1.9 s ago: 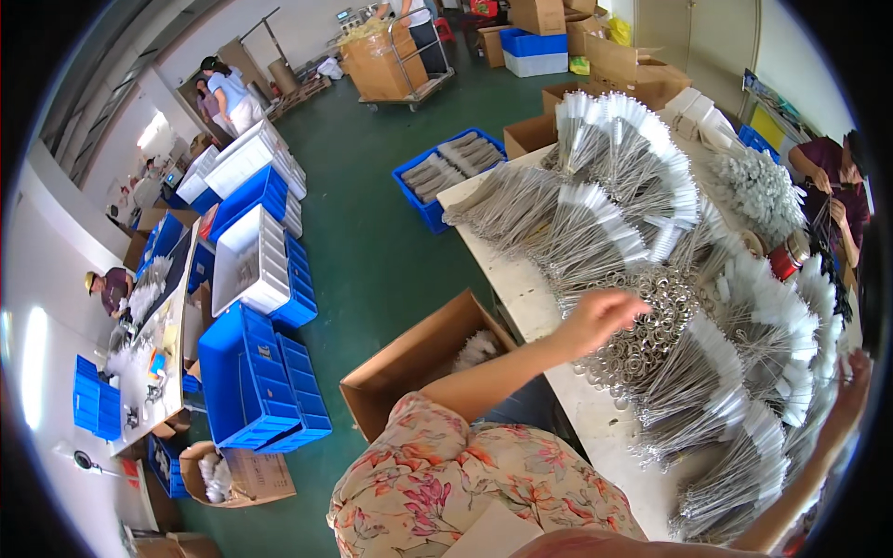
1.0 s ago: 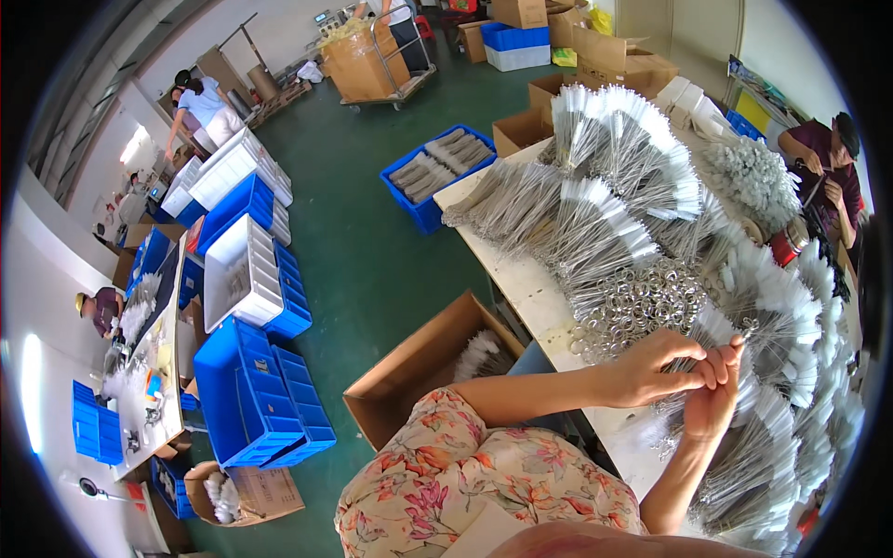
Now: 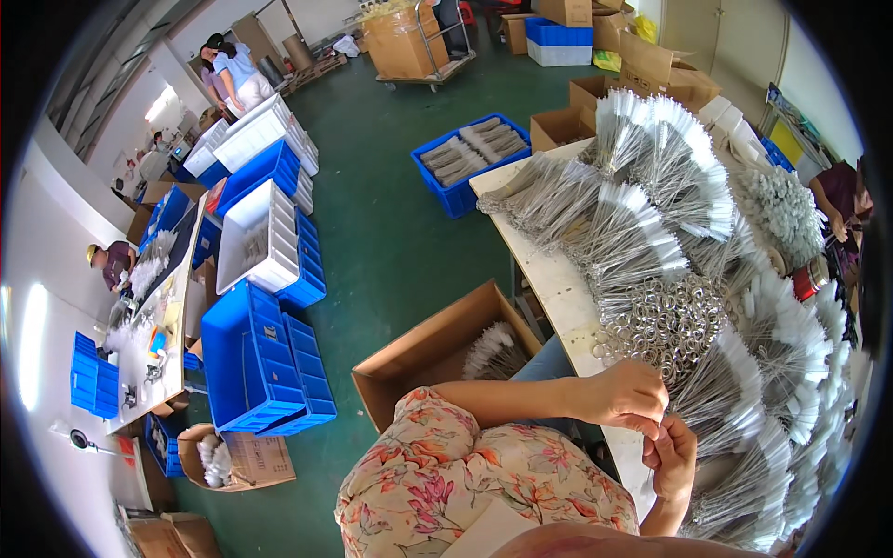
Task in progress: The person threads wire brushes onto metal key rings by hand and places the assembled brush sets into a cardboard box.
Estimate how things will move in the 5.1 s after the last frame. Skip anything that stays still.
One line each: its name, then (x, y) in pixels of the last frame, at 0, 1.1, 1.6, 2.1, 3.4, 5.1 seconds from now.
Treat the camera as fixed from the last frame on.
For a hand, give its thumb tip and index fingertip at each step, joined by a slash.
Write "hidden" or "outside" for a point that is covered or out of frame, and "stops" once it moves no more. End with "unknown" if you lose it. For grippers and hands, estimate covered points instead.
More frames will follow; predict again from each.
bunch of white-tipped wire brushes: (659, 430) (652, 442) (708, 485) (670, 511) (699, 501) (670, 423)
left hand: (652, 440)/(648, 417) (641, 453)/(652, 436) (636, 452)/(645, 434) (635, 454)/(642, 442) (644, 388)/(643, 386) (667, 401)/(669, 402)
right hand: (661, 425)/(653, 435) (653, 446)/(651, 443) (659, 466)/(655, 469) (637, 460)/(638, 464) (653, 475)/(655, 479) (669, 419)/(662, 420)

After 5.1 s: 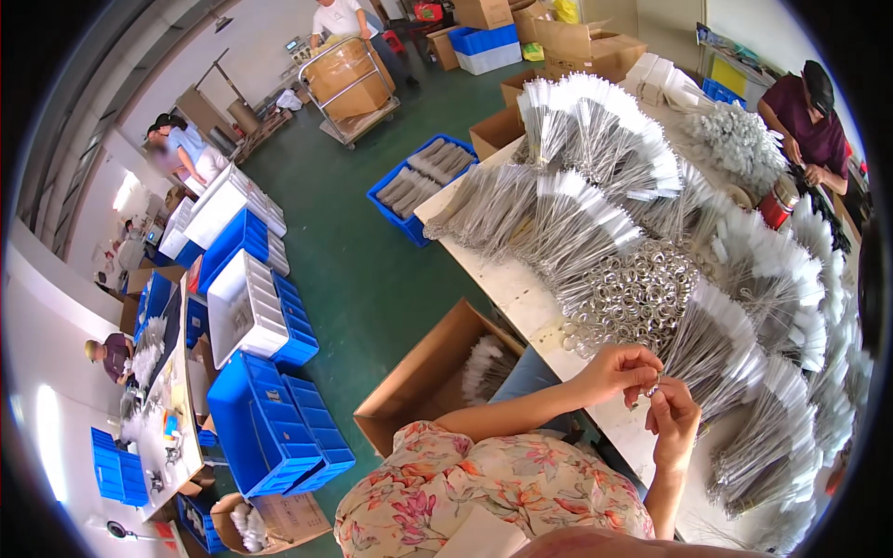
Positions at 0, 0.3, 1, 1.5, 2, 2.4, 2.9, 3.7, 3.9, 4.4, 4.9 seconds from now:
bunch of white-tipped wire brushes: (659, 398) (658, 400) (685, 444) (662, 368) (660, 368) (646, 366) (696, 411) (685, 418) (640, 374) stops
metal key ring: (649, 389) (649, 396) (651, 370) (652, 347) (647, 343) (640, 347) (637, 341) (631, 344) (630, 350) (629, 351) (628, 359)
left hand: (650, 377)/(654, 377) (652, 379)/(658, 378) (634, 396)/(654, 385) (641, 356)/(663, 324) (641, 351)/(664, 327) (635, 351)/(658, 327) (634, 344)/(651, 317) (628, 345)/(648, 325) (624, 350)/(646, 331) (624, 353)/(647, 330) (625, 358)/(646, 340)
right hand: (657, 394)/(650, 397) (654, 400)/(650, 398) (643, 414)/(642, 410) (677, 352)/(663, 354) (673, 352)/(661, 352) (653, 372)/(647, 366) (655, 360)/(658, 356) (642, 364)/(644, 362) (651, 357)/(647, 354) (646, 362)/(642, 361) (646, 372)/(639, 372)

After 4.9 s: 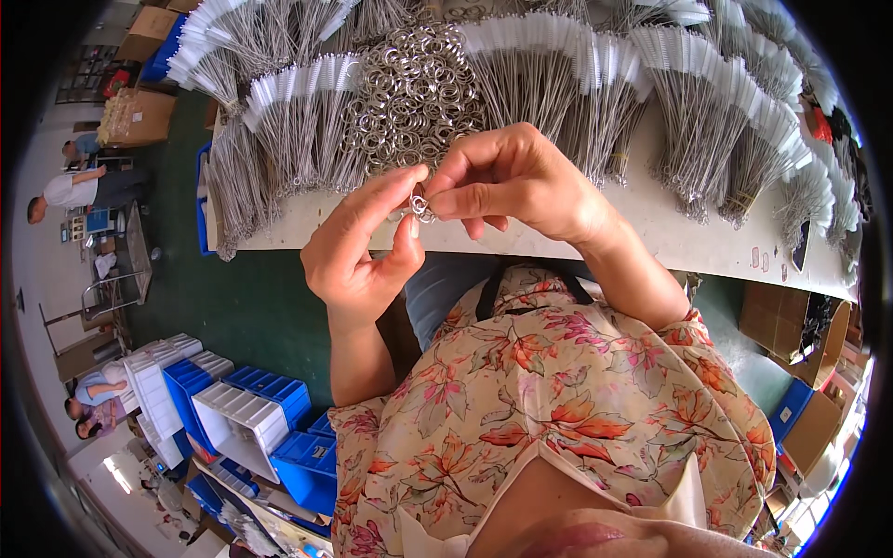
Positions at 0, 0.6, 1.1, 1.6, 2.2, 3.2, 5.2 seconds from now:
bunch of white-tipped wire brushes: (435, 211) (428, 205) (431, 211) (575, 218) stops
metal key ring: (419, 202) (412, 196) (420, 202) (475, 218) hidden (479, 240) (479, 240)
left hand: (408, 209)/(402, 173) (405, 211)/(391, 170) (410, 208)/(403, 174) (382, 164)/(381, 146) (307, 101)/(305, 107) (236, 170)/(234, 176) (561, 191)/(549, 177)
right hand: (441, 202)/(439, 207) (439, 197)/(433, 193) (444, 208)/(445, 212) (499, 230)/(490, 223) (512, 54)/(528, 51) (720, 112)/(728, 116) (593, 115)/(562, 120)

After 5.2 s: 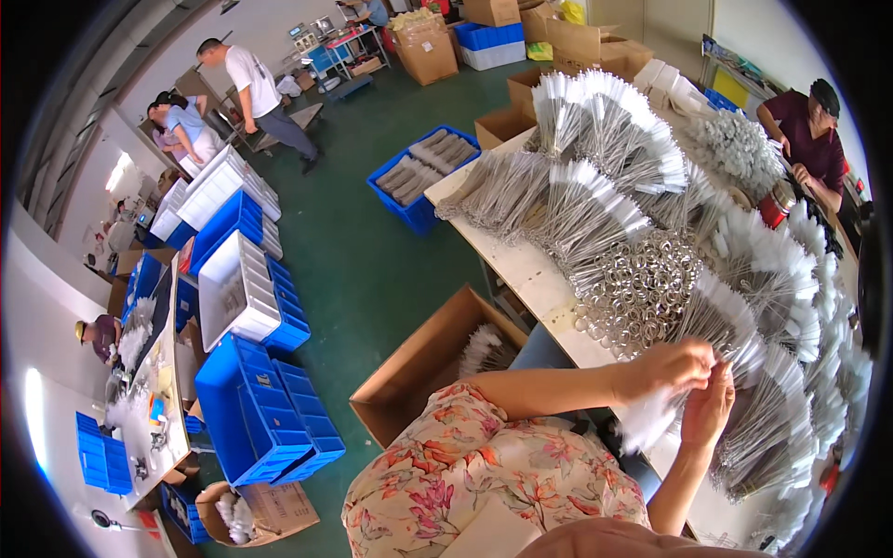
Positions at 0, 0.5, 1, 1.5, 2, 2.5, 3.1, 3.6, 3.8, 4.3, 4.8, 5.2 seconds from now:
bunch of white-tipped wire brushes: (665, 416) (665, 416) (665, 416) (665, 416) (665, 416) (625, 380) (636, 395) (613, 398) (598, 376) (531, 346) (497, 320) (480, 306)
metal key ring: (610, 386) (610, 386) (610, 386) (610, 386) (610, 386) (624, 368) (631, 379) (617, 366) (595, 351) (517, 306) (490, 293) (474, 274)
bunch of white-tipped wire brushes: (661, 407) (696, 431) (642, 450) (637, 483) (723, 516) (672, 431) (644, 389) (631, 415) (606, 383) (537, 344) (498, 326) (482, 312)
left hand: (698, 387)/(700, 376) (696, 433)/(734, 360) (642, 448)/(654, 433) (633, 474)/(649, 463) (604, 371)/(600, 364) (619, 363)/(621, 362) (618, 380)/(638, 355) (605, 361)/(625, 344) (590, 339)/(598, 330) (513, 302)/(522, 301) (474, 282)/(490, 286) (461, 269)/(475, 266)
right hand: (729, 367)/(715, 358) (684, 428)/(683, 423) (645, 444)/(630, 452) (649, 483)/(638, 488) (689, 471)/(690, 471) (619, 396)/(621, 392) (648, 392)/(636, 390) (616, 379)/(611, 373) (605, 363)/(599, 355) (538, 322)/(531, 323) (495, 311)/(498, 303) (485, 295)/(492, 287)

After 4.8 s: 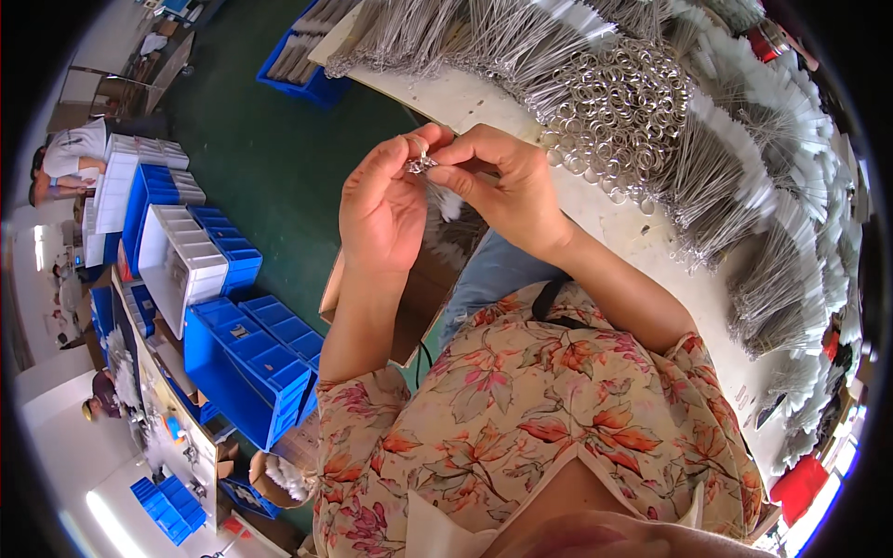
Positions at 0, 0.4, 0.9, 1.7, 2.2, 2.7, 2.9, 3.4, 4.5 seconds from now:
bunch of white-tipped wire brushes: (442, 193) (406, 177) (375, 187) hidden hidden hidden hidden hidden hidden
metal key ring: (420, 153) (392, 134) (435, 161) hidden hidden hidden hidden hidden hidden
bunch of white-tipped wire brushes: (446, 195) (418, 182) (376, 192) hidden hidden hidden hidden hidden hidden
left hand: (392, 144)/(418, 143) (369, 132)/(388, 121) (429, 174)/(431, 163) (457, 251)/(455, 245) outside outside outside (638, 7)/outside outside
right hand: (437, 175)/(437, 161) (415, 156)/(421, 142) (466, 144)/(459, 159) (537, 210)/(536, 208) (649, 182)/(648, 174) (709, 63)/(706, 61) (698, 61)/(696, 58) unknown

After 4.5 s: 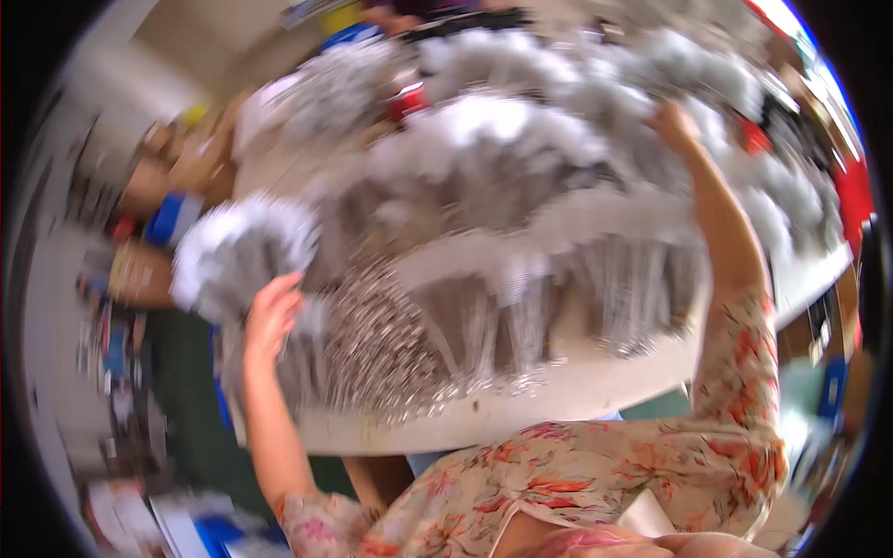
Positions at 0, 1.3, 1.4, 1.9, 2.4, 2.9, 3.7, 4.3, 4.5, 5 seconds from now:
bunch of white-tipped wire brushes: hidden (410, 349) (443, 326) (562, 359) (643, 379) (451, 406) (437, 436) (438, 438) (479, 431) (477, 433)
metal key ring: hidden hidden hidden hidden hidden (409, 394) (423, 440) (430, 437) (429, 442) (427, 431)
left hand: (298, 292)/(303, 273) (417, 404)/(382, 365) (415, 408)/(362, 368) (467, 460)/(452, 451) (404, 402)/(404, 396) (404, 387)/(401, 385) (421, 440)/(412, 423) (427, 438)/(422, 422) (424, 442)/(417, 427) (423, 439)/(415, 417)
right hand: (653, 116)/(665, 115) (457, 311)/(449, 320) (458, 329)/(454, 338) (472, 449)/(480, 456) (569, 398)/(569, 397) (454, 411)/(452, 406) (444, 447)/(437, 439) (441, 443)/(440, 437) stops

